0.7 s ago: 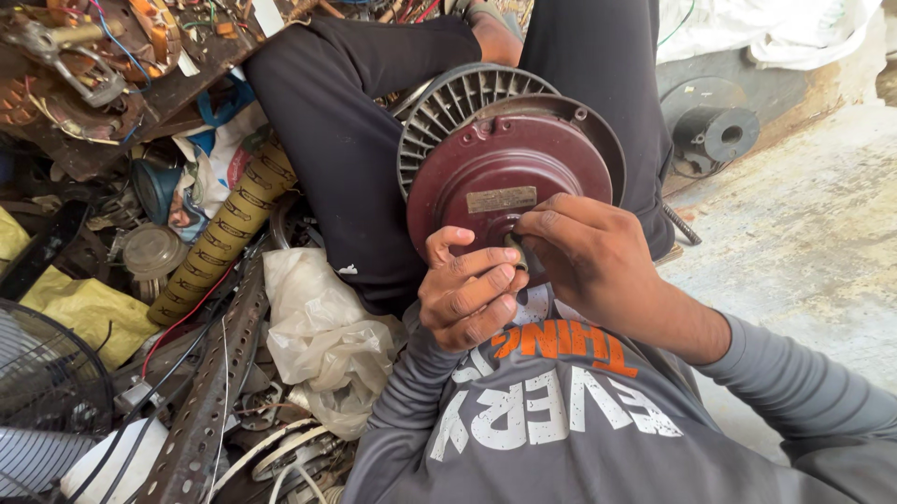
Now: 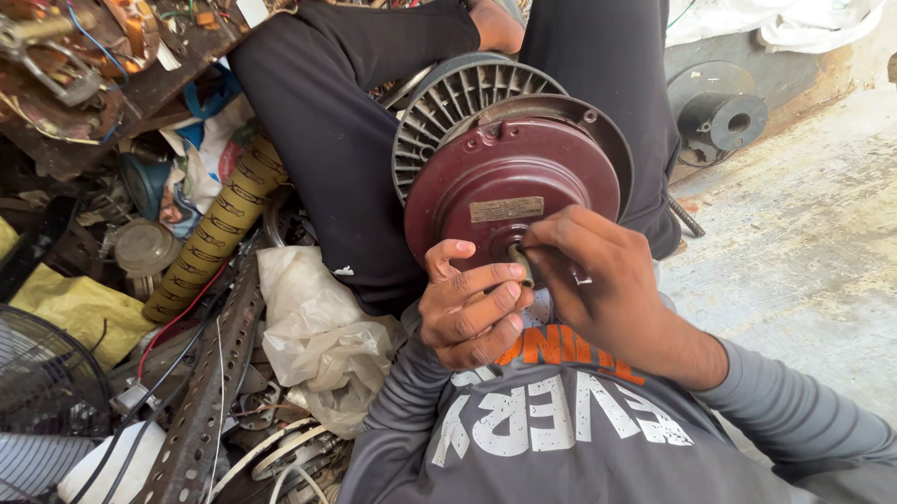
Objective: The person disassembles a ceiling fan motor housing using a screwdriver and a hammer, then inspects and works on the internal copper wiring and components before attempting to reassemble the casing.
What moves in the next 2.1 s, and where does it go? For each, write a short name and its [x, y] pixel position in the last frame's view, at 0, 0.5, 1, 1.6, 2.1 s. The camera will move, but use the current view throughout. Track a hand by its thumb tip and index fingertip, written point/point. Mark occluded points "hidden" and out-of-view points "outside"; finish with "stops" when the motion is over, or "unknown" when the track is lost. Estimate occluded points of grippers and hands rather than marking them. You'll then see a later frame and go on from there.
right hand: [536, 254]/[531, 238] [534, 278]/[513, 238] [536, 256]/[537, 237] [536, 260]/[528, 234] [535, 279]/[516, 241]

